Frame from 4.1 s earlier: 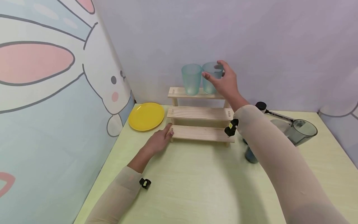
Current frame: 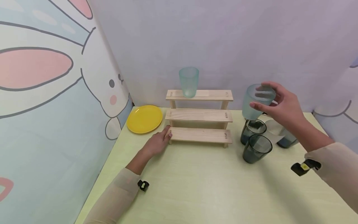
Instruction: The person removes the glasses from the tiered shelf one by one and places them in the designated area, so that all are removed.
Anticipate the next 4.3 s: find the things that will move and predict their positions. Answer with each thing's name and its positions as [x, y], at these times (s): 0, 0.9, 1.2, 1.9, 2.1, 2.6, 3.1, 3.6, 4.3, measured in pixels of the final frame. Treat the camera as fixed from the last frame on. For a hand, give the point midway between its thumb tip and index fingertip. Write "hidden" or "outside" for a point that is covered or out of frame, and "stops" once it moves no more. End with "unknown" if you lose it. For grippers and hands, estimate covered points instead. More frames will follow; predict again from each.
frosted teal glass: [257, 101] [291, 129] [296, 132] [284, 147] [282, 149] [280, 150] [276, 155] stops
right hand: [259, 94] [293, 121] [297, 126] [287, 143] [285, 146] [284, 147] [286, 133] [270, 105] [221, 79]

